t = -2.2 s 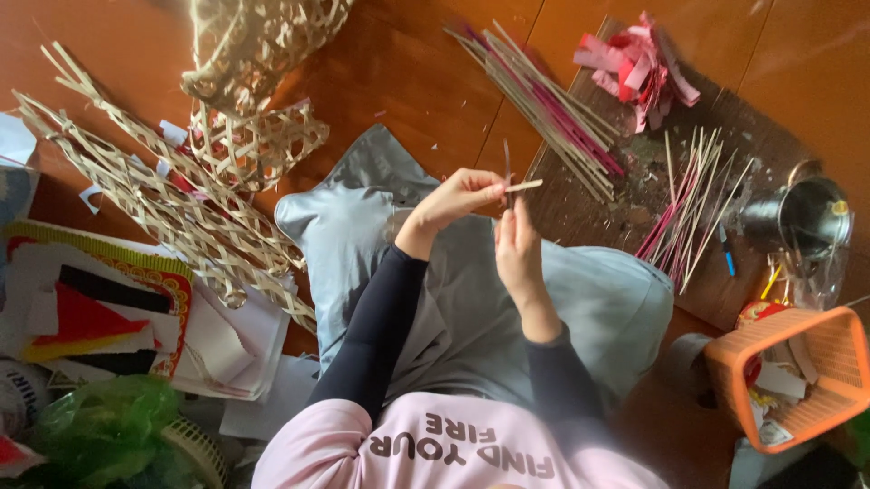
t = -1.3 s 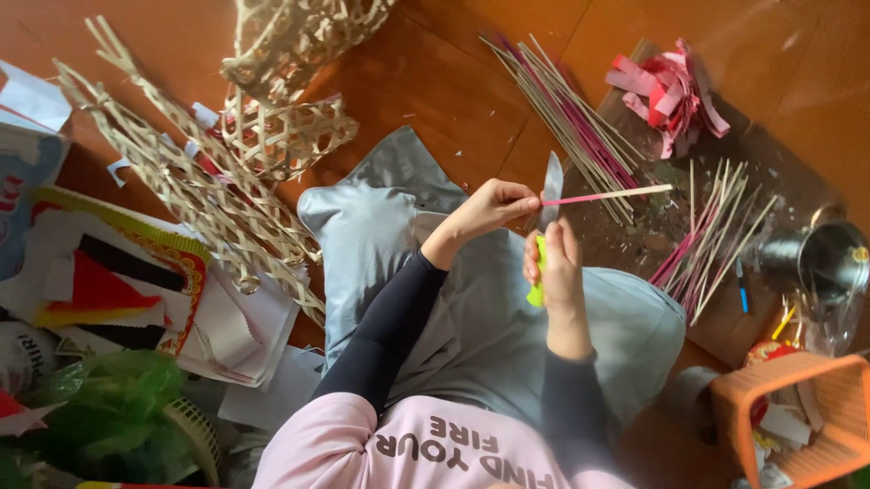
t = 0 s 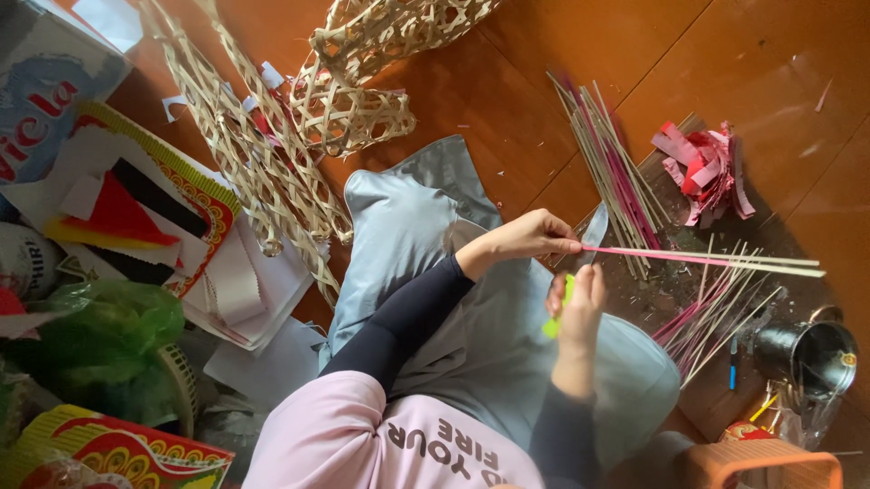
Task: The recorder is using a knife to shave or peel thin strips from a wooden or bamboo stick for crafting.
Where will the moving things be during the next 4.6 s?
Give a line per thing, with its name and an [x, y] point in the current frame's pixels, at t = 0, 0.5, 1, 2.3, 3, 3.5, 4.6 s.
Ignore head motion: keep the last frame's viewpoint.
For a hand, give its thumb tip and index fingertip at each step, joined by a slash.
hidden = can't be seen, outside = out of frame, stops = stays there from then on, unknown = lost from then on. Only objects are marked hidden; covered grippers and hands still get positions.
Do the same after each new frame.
knife with lime-green handle: [578, 268] [581, 269] [575, 256] hidden [629, 280] [623, 287] [628, 292]
pink-dyed bamboo stick: [696, 258] [719, 266] [696, 229] hidden hidden hidden hidden
thin plain bamboo stick: hidden hidden hidden hidden [576, 198] [604, 226] [611, 252]
left hand: [578, 249]/[576, 256] [573, 246]/[570, 249] [564, 234]/[567, 237] [575, 282]/[579, 272] [580, 184]/[585, 172] [596, 224]/[607, 216] [610, 260]/[624, 248]
right hand: [589, 265]/[575, 263] [600, 265]/[582, 242] [587, 251]/[568, 251] [650, 259]/[652, 263] [621, 267]/[622, 265] [646, 291]/[631, 250] [644, 301]/[630, 257]

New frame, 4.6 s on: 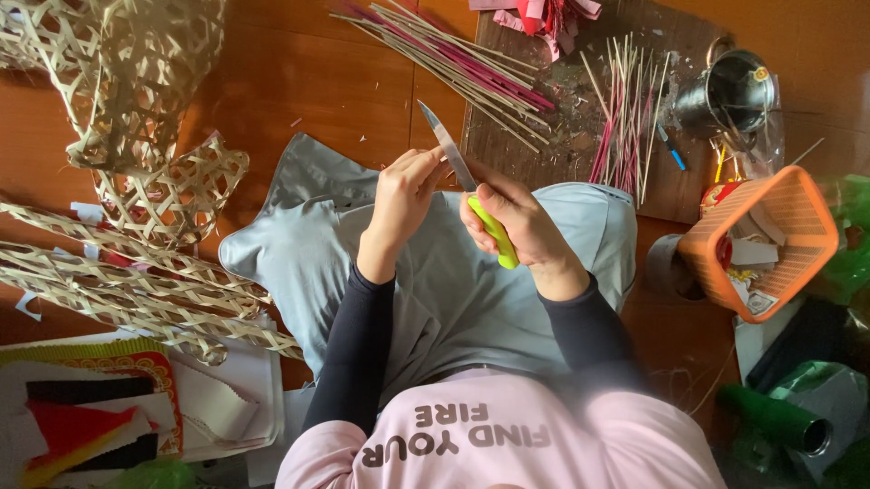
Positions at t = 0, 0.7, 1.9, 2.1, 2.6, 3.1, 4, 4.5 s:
knife with lime-green handle: [469, 187] [476, 190] [470, 175] [462, 150] [464, 172] [447, 168] [443, 172] [471, 156]
thin plain bamboo stick: [443, 159] [449, 154] [456, 160] [464, 151] [462, 153] [449, 148] [442, 134] [524, 110]
left hand: [449, 166]/[450, 147] [450, 167]/[457, 147] [451, 160]/[462, 162] [454, 157]/[464, 162] [447, 151]/[459, 156] [434, 140]/[453, 147] [441, 148]/[438, 134] [434, 148]/[437, 151]
right hand: [482, 186]/[453, 155] [484, 189]/[455, 154] [481, 176]/[462, 139] [471, 179]/[461, 137] [470, 167]/[449, 157] [454, 165]/[442, 173] [445, 159]/[427, 161] [487, 154]/[455, 138]

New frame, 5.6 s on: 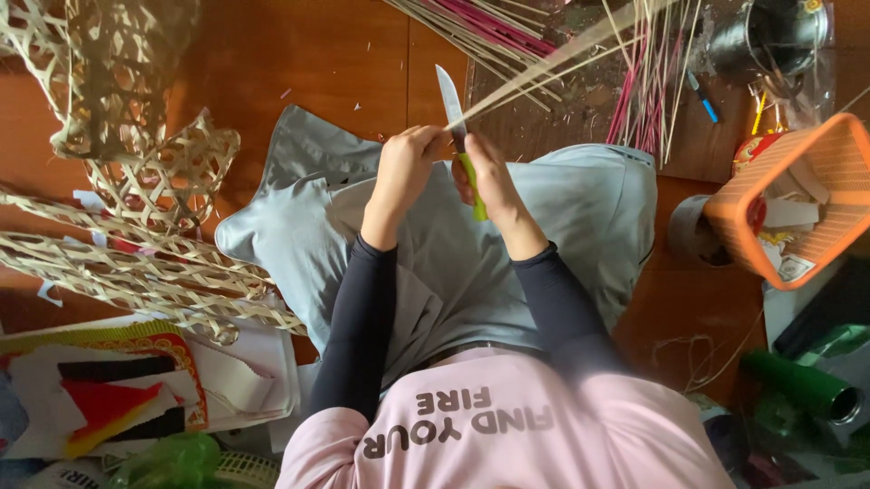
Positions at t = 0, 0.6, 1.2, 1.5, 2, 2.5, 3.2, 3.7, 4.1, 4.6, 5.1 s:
knife with lime-green handle: [461, 143] [475, 128] [588, 93] [631, 80] [565, 100] [480, 127] [454, 132] [438, 153] [441, 151] stops
thin plain bamboo stick: [557, 61] [437, 43] [626, 39] hidden hidden hidden hidden hidden hidden hidden hidden
thin plain bamboo stick: hidden hidden hidden hidden [453, 56] [382, 59] [363, 128] [411, 116] [414, 119] [414, 117] [419, 124]
left hand: [444, 138]/[444, 132] [410, 120]/[415, 126] [439, 139]/[438, 116] [423, 263]/[447, 198] [372, 465]/[358, 438] [254, 77]/[243, 56] [348, 94]/[340, 88] [414, 123]/[408, 118] [415, 126]/[409, 121] [417, 128]/[418, 107] [414, 135]/[416, 111]
right hand: [470, 134]/[456, 150] [458, 128]/[456, 103] [632, 80]/[631, 73] [639, 88]/[633, 91] [511, 104]/[515, 98] [462, 143]/[465, 151] [445, 139]/[438, 116] [454, 156]/[425, 114] [455, 153]/[425, 122] [448, 157]/[430, 106] [452, 147]/[429, 134]

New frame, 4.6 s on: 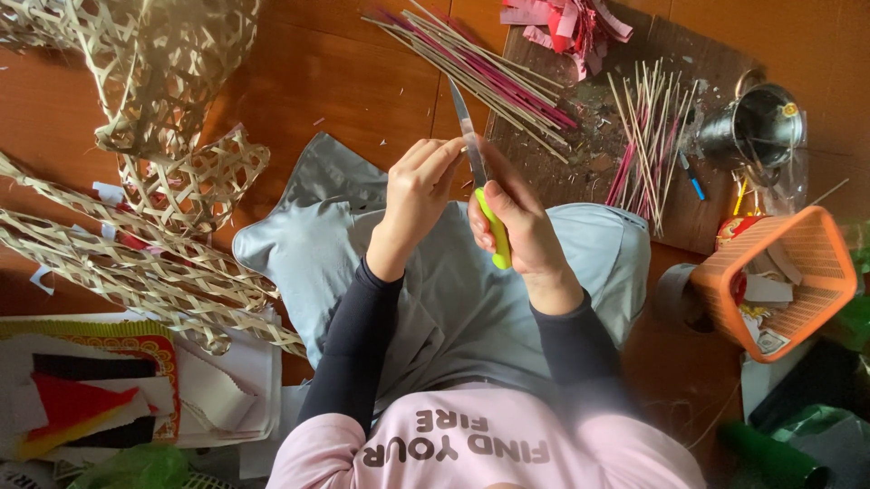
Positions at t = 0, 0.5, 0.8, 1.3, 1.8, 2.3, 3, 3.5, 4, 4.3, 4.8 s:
knife with lime-green handle: [480, 177] [480, 175] [477, 171] [469, 149] [471, 144] [470, 155] [453, 157] [441, 169] [445, 198] [446, 214] [472, 190]
thin plain bamboo stick: [461, 148] [463, 155] [465, 158] [468, 149] [466, 147] [465, 150] [471, 155] [457, 168] [448, 172] [447, 168] [365, 132]
left hand: [462, 158]/[467, 140] [456, 164]/[463, 143] [458, 166]/[462, 144] [454, 162]/[462, 137] [462, 156]/[461, 142] [462, 157]/[461, 149] [451, 172]/[452, 165] [438, 181]/[435, 181] [448, 181]/[452, 156] [446, 171]/[444, 167] [384, 116]/[389, 112]
right hand: [490, 185]/[477, 141] [493, 178]/[473, 164] [487, 176]/[472, 163] [474, 171]/[472, 144] [470, 173]/[484, 126] [473, 174]/[472, 138] [458, 178]/[461, 158] [447, 180]/[446, 159] [437, 181]/[433, 196] [439, 180]/[432, 192] [457, 182]/[458, 179]

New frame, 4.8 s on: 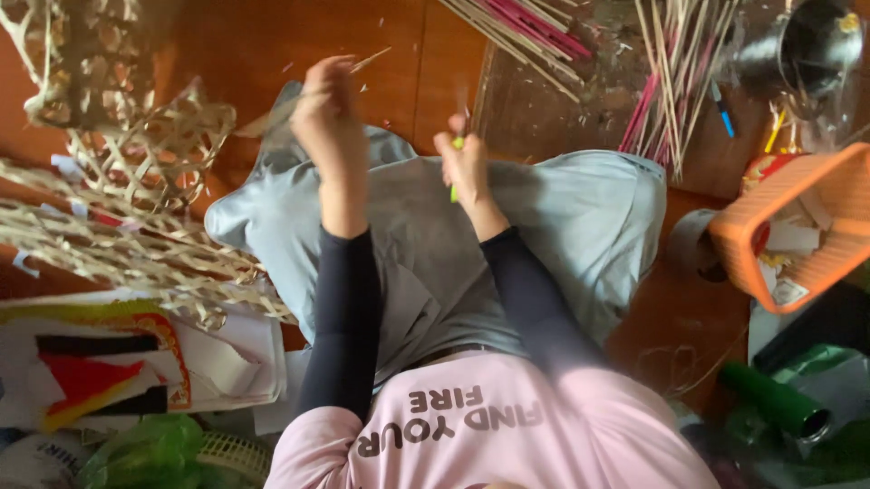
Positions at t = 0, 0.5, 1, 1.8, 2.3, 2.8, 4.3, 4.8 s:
knife with lime-green handle: [458, 141] hidden hidden [488, 154] [472, 151] [432, 154] [442, 156] [442, 148]
thin plain bamboo stick: [319, 88] [565, 67] hidden hidden hidden hidden hidden hidden
thin plain bamboo stick: hidden hidden hidden [377, 87] [373, 126] [400, 115] [416, 116] [423, 117]
left hand: [338, 67]/[344, 62] [397, 94]/[385, 67] [398, 99]/[393, 83] [335, 71]/[321, 50] [357, 97]/[353, 82] [397, 124]/[396, 106] [409, 130]/[411, 103] [412, 139]/[416, 103]
right hand: [441, 135]/[442, 130] [548, 111]/[554, 110] [581, 95]/[586, 99] [476, 154]/[473, 152] [459, 148]/[454, 124] [445, 154]/[411, 114] [452, 151]/[426, 107] [450, 143]/[432, 128]

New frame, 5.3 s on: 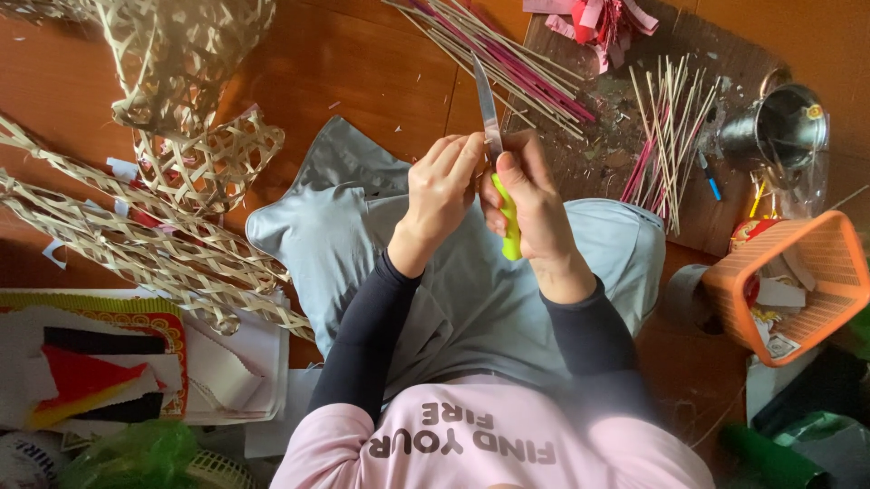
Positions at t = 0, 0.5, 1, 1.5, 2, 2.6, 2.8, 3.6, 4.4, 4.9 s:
knife with lime-green handle: [496, 160] [492, 145] [487, 145] [481, 145] [487, 149] [483, 159] [505, 159] [484, 177] [500, 169] [526, 171]
thin plain bamboo stick: [484, 143] [488, 140] [486, 139] [485, 132] [510, 115] [551, 100] [564, 108] [560, 122] [487, 61] [494, 56]
left hand: [478, 165]/[483, 132] [477, 145]/[487, 146] [470, 143]/[482, 144] [462, 136]/[478, 143] [463, 143]/[467, 152] [473, 148]/[475, 162] [461, 152]/[462, 166] [461, 170]/[463, 168] [444, 157]/[451, 159] [479, 201]/[480, 209]
right hand: [505, 157]/[491, 152] [492, 160]/[490, 120] [485, 156]/[488, 119] [487, 145]/[478, 130] [493, 140]/[479, 136] [493, 152]/[469, 151] [515, 146]/[490, 129] [493, 167]/[475, 182] [489, 161]/[484, 143] [504, 169]/[503, 172]

